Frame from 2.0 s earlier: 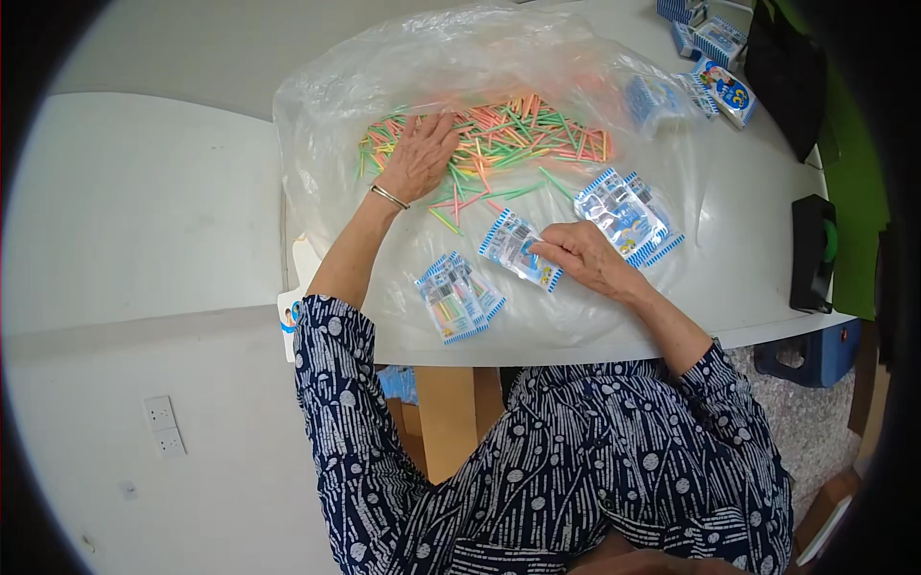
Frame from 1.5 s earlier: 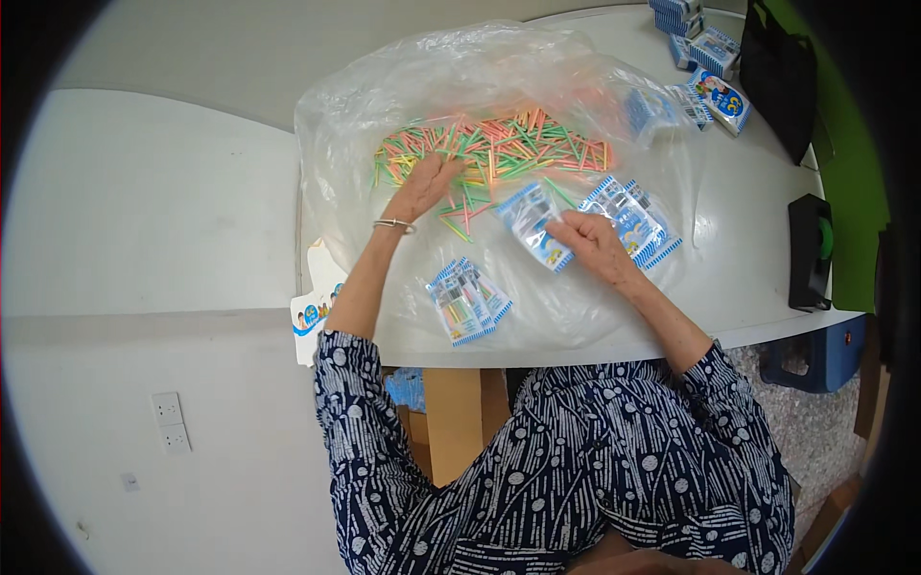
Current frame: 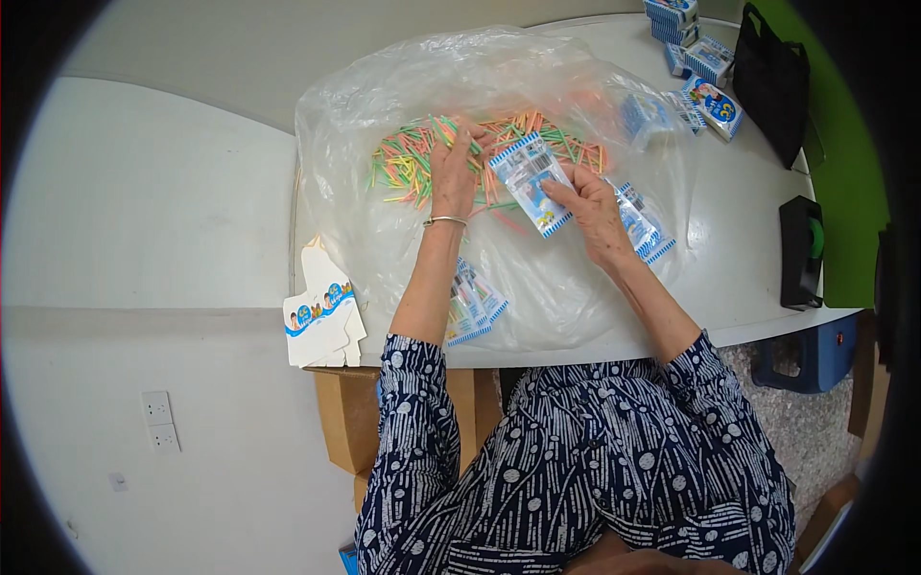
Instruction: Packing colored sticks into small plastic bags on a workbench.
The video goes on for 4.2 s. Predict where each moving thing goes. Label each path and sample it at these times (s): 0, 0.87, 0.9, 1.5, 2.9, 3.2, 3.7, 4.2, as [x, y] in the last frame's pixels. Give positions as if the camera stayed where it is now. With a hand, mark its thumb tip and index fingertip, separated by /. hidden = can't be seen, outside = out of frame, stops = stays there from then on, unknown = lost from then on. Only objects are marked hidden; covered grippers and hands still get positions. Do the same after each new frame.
small blue-and-white plastic bag: [534, 184] [534, 203] [534, 204] [541, 210] [541, 213] [537, 221] [528, 229] [462, 282]
small blue-and-white plastic bag: [633, 224] [633, 224] [633, 224] [633, 224] [633, 224] [633, 224] [633, 224] [589, 229]
bunch of colored sticks: [458, 137] [454, 145] [455, 143] [479, 164] [543, 217] [540, 228] [530, 236] [466, 288]
left hand: [463, 124]/[481, 131] [445, 121]/[474, 121] [446, 120]/[477, 120] [499, 159]/[528, 156] [521, 191]/[530, 164] [526, 201]/[519, 163] [528, 220]/[521, 174] [462, 271]/[459, 244]
right hand: [547, 184]/[539, 177] [549, 207]/[545, 217] [549, 208]/[544, 218] [552, 212]/[542, 216] [554, 209]/[539, 198] [545, 218]/[535, 216] [534, 241]/[537, 248] [577, 232]/[583, 198]

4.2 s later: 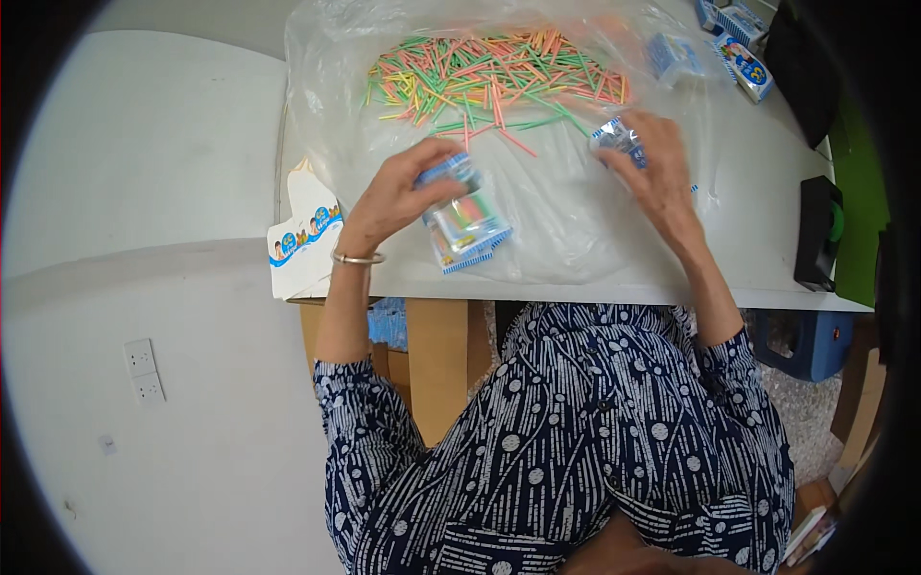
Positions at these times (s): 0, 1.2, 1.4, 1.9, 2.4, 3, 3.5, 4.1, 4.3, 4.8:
small blue-and-white plastic bag: [463, 206] [457, 227] stops
small blue-and-white plastic bag: [627, 148] [562, 163] [555, 172] [551, 184] [530, 218] [538, 224] [538, 226] [537, 228] [534, 228] [531, 216]
bunch of colored sticks: [468, 211] hidden hidden hidden [448, 242] stops
left hand: [463, 190]/[462, 161] [550, 149]/[546, 146] [539, 151]/[535, 147] [532, 163]/[527, 158] [439, 148]/[458, 121] [470, 118]/[476, 105] [479, 127]/[483, 116] [490, 94]/[508, 64] [492, 85]/[510, 57] [480, 69]/[480, 54]
right hand: [601, 160]/[610, 125] [569, 162]/[574, 162] [561, 169]/[573, 179] [554, 176]/[572, 187] [544, 218]/[559, 216] [549, 229]/[573, 228] [547, 230]/[572, 230] [546, 233]/[571, 233] [545, 234]/[569, 232] [542, 218]/[563, 223]

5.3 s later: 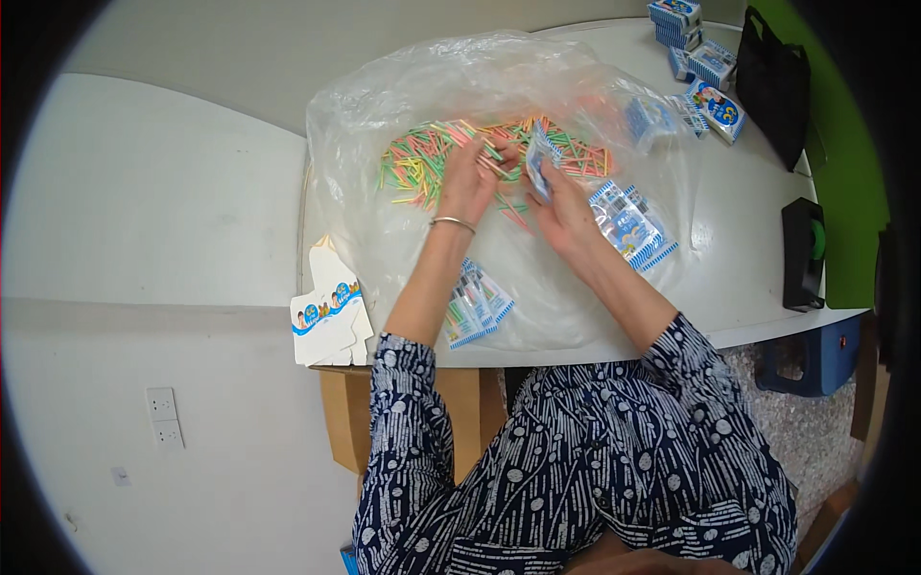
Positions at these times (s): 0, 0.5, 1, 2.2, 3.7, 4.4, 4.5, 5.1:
small blue-and-white plastic bag: [540, 160] [540, 153] [531, 157] [547, 213] [554, 232] [552, 228] [548, 225] [538, 218]
bunch of colored sticks: [482, 149] [495, 157] [493, 158] [479, 157] [491, 195] [505, 192] [505, 188] [540, 226]
left hand: [483, 137]/[496, 138] [505, 141]/[511, 141] [510, 146]/[524, 161] [450, 127]/[475, 134] [501, 176]/[528, 179] [527, 193]/[526, 170] [523, 190]/[508, 161] [537, 204]/[529, 167]
right hand: [543, 158]/[529, 156] [540, 149]/[518, 143] [536, 151]/[523, 146] [557, 212]/[550, 220] [563, 228]/[559, 241] [558, 225]/[554, 235] [557, 220]/[549, 228] [545, 228]/[535, 224]

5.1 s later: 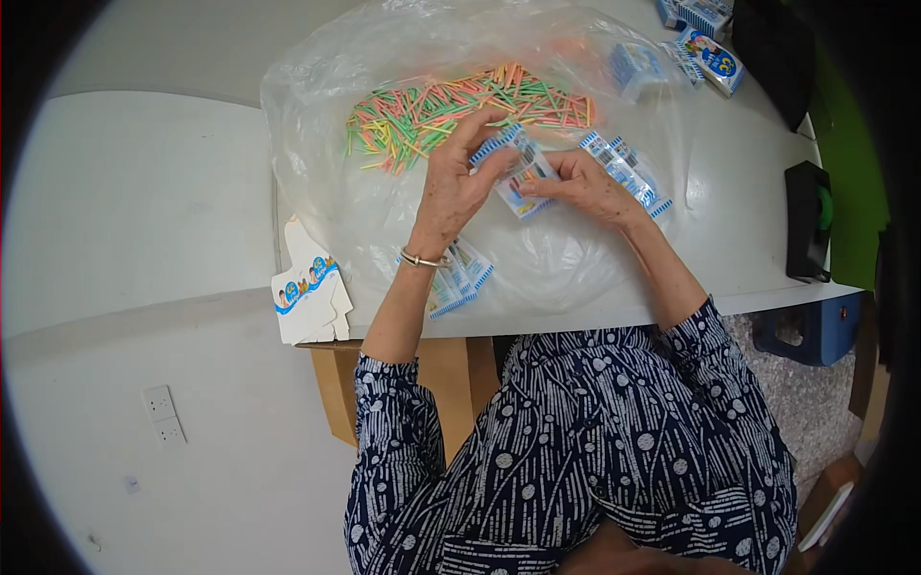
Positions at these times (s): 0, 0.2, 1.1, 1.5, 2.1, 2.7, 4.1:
small blue-and-white plastic bag: [517, 171] [522, 174] [556, 136] [536, 164] [521, 180] [514, 203] [427, 271]
small blue-and-white plastic bag: [620, 172] [620, 172] [620, 172] [620, 172] [620, 172] [620, 172] [583, 181]
bunch of colored sticks: [520, 180] [526, 180] [556, 145] [538, 171] [525, 189] [518, 207] hidden
single pink stick: hidden hidden [502, 163] [462, 105] [493, 134] hidden hidden
left hand: [514, 157]/[504, 117] [529, 160]/[515, 129] [489, 188]/[498, 175] [449, 99]/[443, 83] [469, 119]/[468, 108] [503, 183]/[501, 168] [546, 165]/[535, 145]
right hand: [526, 182]/[514, 178] [524, 190]/[534, 199] [556, 146]/[548, 145] [543, 174]/[536, 176] [532, 195]/[540, 200] [521, 213]/[523, 217] [596, 167]/[596, 155]

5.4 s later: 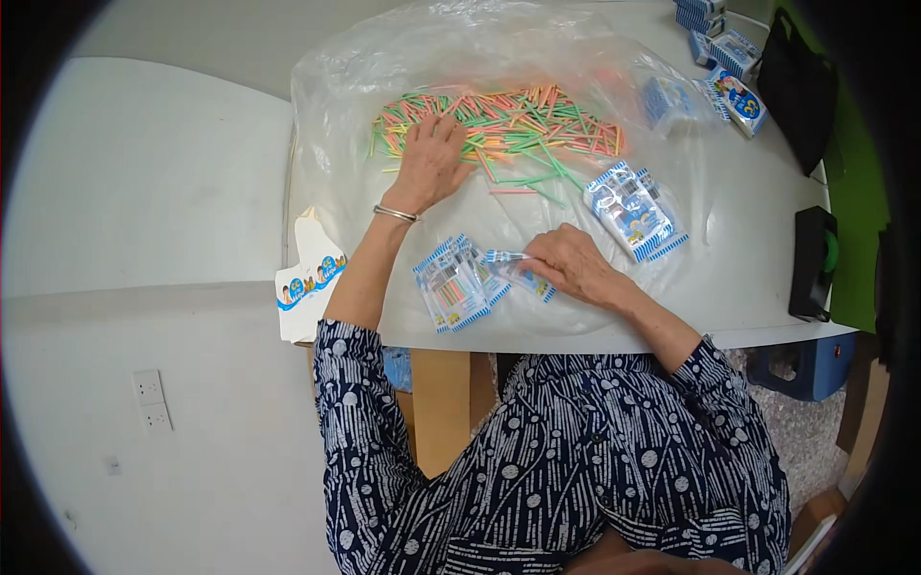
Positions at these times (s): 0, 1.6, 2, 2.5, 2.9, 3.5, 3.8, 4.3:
small blue-and-white plastic bag: [520, 275] [521, 285] [544, 210] [557, 116] [552, 113] [541, 157] [546, 186] [558, 196]
bunch of colored sticks: hidden hidden [470, 117] [513, 141] [510, 136] [436, 111] [462, 118] [489, 145]
left hand: [469, 161]/[463, 131] [458, 142]/[466, 123] [478, 127]/[483, 133] [517, 116]/[526, 114] [512, 109]/[514, 111] [408, 84]/[433, 82] [441, 85]/[466, 88] [484, 110]/[497, 112]
right hand: [526, 265]/[537, 261] [524, 279]/[535, 275] [542, 219]/[538, 229] [556, 115]/[538, 110] [552, 111]/[536, 107] [547, 150]/[541, 156] [552, 178]/[546, 191] [563, 188]/[556, 203]

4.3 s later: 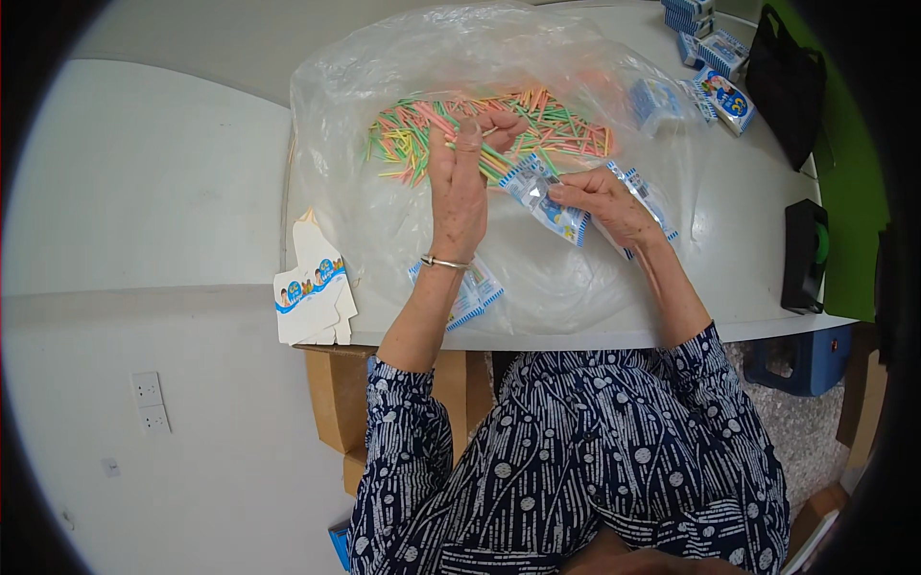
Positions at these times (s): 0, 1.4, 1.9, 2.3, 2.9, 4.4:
small blue-and-white plastic bag: [545, 198] [539, 196] [533, 195] [538, 195] [536, 199] [450, 287]
small blue-and-white plastic bag: [633, 206] [633, 206] [633, 206] [633, 206] [633, 206] [556, 202]
bunch of colored sticks: [476, 151] [542, 205] [538, 202] [542, 201] [538, 206] hidden
left hand: [471, 117]/[484, 119] [537, 188]/[518, 146] [541, 180]/[531, 150] [544, 182]/[530, 152] [538, 187]/[527, 153] [548, 189]/[548, 182]
right hand: [551, 192]/[544, 206] [553, 185]/[540, 188] [543, 217]/[535, 210] [544, 216]/[541, 214] [536, 217]/[545, 230] [574, 201]/[581, 192]

